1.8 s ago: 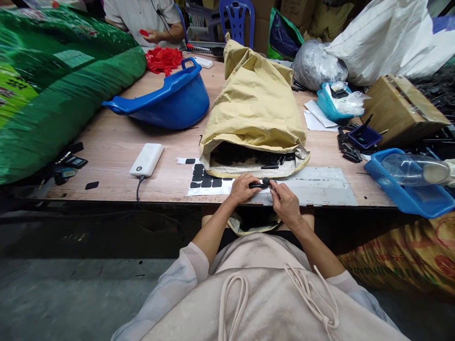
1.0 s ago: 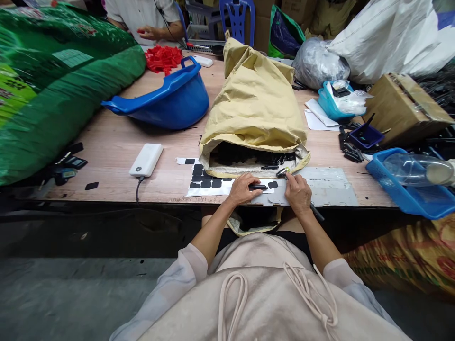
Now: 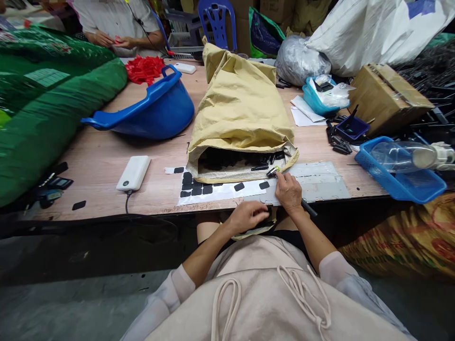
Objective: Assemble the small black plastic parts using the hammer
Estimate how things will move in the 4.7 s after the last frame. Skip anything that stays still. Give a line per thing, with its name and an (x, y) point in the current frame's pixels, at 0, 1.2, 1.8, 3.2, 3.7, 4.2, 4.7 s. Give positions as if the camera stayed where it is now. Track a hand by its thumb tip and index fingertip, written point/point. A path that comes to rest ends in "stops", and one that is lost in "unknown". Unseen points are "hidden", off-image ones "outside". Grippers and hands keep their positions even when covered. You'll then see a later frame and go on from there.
small hammer with black handle: (290, 190) (290, 191) (290, 191) (265, 191) (273, 190) (295, 187) (294, 188)
small black plastic part: hidden (260, 168) (261, 166) (249, 183) stops
left hand: (266, 214)/(268, 211) (261, 172)/(258, 170) (259, 169)/(258, 167) (253, 186)/(253, 183) stops
right hand: (279, 181)/(276, 173) (279, 181)/(276, 173) (279, 182)/(276, 173) (260, 188)/(254, 181) (267, 186)/(262, 180) (283, 176)/(280, 169) (282, 177)/(280, 170)

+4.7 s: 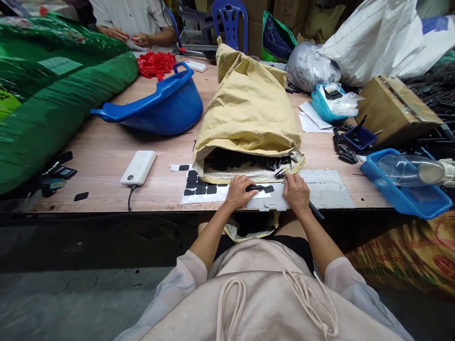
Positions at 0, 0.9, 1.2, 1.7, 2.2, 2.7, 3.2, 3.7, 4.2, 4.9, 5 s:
small hammer with black handle: (298, 193) (297, 193) (296, 192) (297, 194) (297, 193) (273, 196) (274, 195) (288, 192) (295, 193) stops
small black plastic part: hidden hidden hidden (223, 169) (254, 187) (252, 187) (254, 187) (254, 188) (254, 189) (257, 226) hidden
left hand: (256, 191)/(255, 187) (259, 222)/(259, 220) (249, 199)/(248, 194) (224, 171)/(224, 168) (256, 190)/(256, 185) (256, 190)/(257, 185) (257, 190)/(258, 185) (256, 190)/(257, 186) (256, 192)/(256, 187) (254, 228)/(257, 225) (252, 228)/(255, 223)
right hand: (287, 181)/(285, 174) (286, 181)/(284, 174) (286, 181)/(284, 174) (286, 181)/(284, 175) (287, 181)/(285, 174) (266, 192)/(261, 185) (267, 192)/(261, 184) (279, 183)/(275, 176) (284, 182)/(281, 175) stops

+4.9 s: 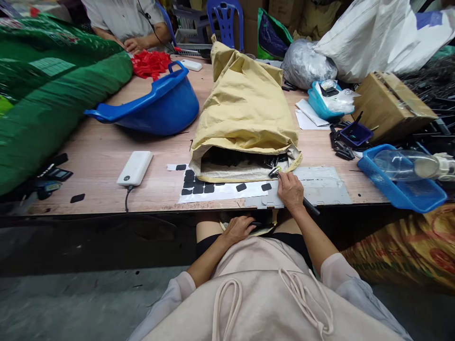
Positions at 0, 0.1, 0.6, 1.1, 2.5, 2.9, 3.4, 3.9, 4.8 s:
small hammer with black handle: (293, 190) (293, 191) (292, 191) (292, 192) (265, 195) (273, 195) (295, 189) stops
small black plastic part: hidden hidden hidden (250, 162) (248, 186) (250, 185) (251, 187) (259, 207) hidden
left hand: (253, 226)/(256, 223) (251, 226)/(254, 222) (253, 168)/(253, 166) (251, 164)/(249, 162) (253, 188)/(251, 185) (251, 188)/(251, 185) (252, 190)/(251, 185) (262, 209)/(261, 206) (257, 167)/(260, 159)
right hand: (280, 179)/(278, 173) (280, 179)/(278, 173) (280, 179)/(278, 173) (280, 179)/(278, 173) (259, 191)/(254, 184) (265, 191)/(261, 184) (284, 178)/(279, 171) stops

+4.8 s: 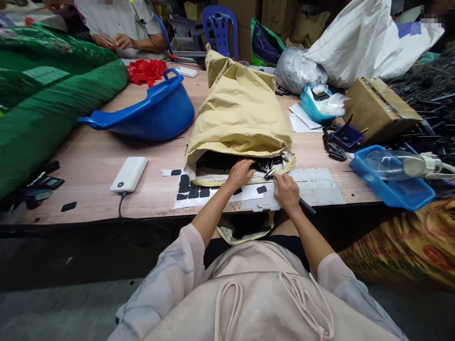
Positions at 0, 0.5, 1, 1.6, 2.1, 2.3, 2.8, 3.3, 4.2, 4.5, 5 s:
small hammer with black handle: (289, 191) (289, 192) (289, 192) (289, 192) (266, 196) (269, 196) (286, 188) (290, 190) stops
small black plastic part: hidden (257, 169) (254, 186) (252, 188) (248, 187) (250, 188) (252, 188) (252, 189) hidden hidden hidden
left hand: (253, 170)/(256, 162) (255, 172)/(256, 169) (252, 187)/(253, 185) (251, 190)/(252, 187) (253, 191)/(252, 188) (252, 191)/(253, 187) (251, 191)/(252, 188) (253, 191)/(251, 188) (263, 211)/(264, 208) (258, 161)/(253, 160) (250, 170)/(248, 168)
right hand: (277, 180)/(275, 174) (277, 181)/(274, 175) (277, 181)/(274, 175) (277, 181)/(274, 174) (260, 192)/(255, 184) (262, 191)/(257, 184) (277, 179)/(273, 171) stops

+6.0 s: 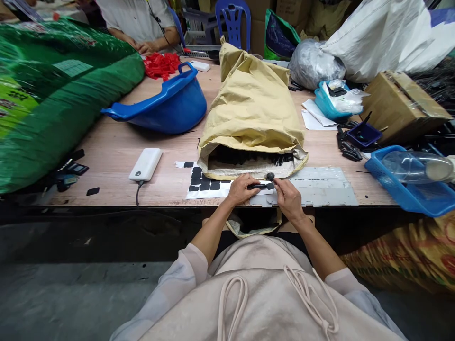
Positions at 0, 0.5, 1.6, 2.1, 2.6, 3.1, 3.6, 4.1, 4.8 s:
small hammer with black handle: (284, 191) (278, 192) (299, 189) stops
small black plastic part: (256, 187) (257, 186) (257, 187) (256, 186) (262, 197) hidden hidden hidden hidden
left hand: (258, 189)/(260, 184) (258, 188)/(260, 184) (256, 190)/(259, 185) (257, 187)/(258, 185) (261, 198)/(263, 199) (260, 225)/(261, 215) (252, 163)/(250, 162) (252, 158)/(246, 161) (255, 188)/(257, 185)
right hand: (277, 185)/(271, 178) (272, 188)/(266, 181) (288, 176)/(284, 171) stops

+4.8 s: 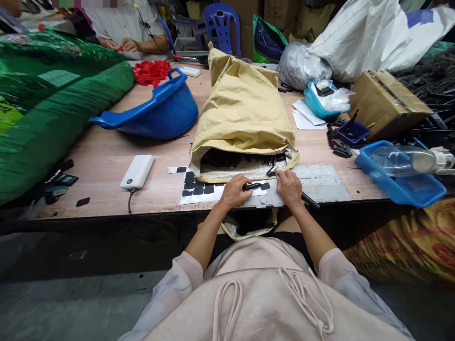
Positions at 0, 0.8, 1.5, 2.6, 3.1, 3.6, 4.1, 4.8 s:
small hammer with black handle: (291, 188) (275, 192) (274, 191) (294, 189) stops
small black plastic part: (252, 187) (252, 186) (253, 186) (256, 192) (257, 218) hidden hidden hidden
left hand: (250, 190)/(251, 186) (255, 190)/(255, 186) (255, 190)/(255, 186) (258, 193)/(257, 193) (260, 221)/(259, 218) (227, 160)/(221, 160) (243, 154)/(237, 154) (230, 165)/(229, 160)
right hand: (279, 177)/(277, 171) (268, 187)/(263, 182) (267, 188)/(262, 181) (282, 177)/(280, 170) stops

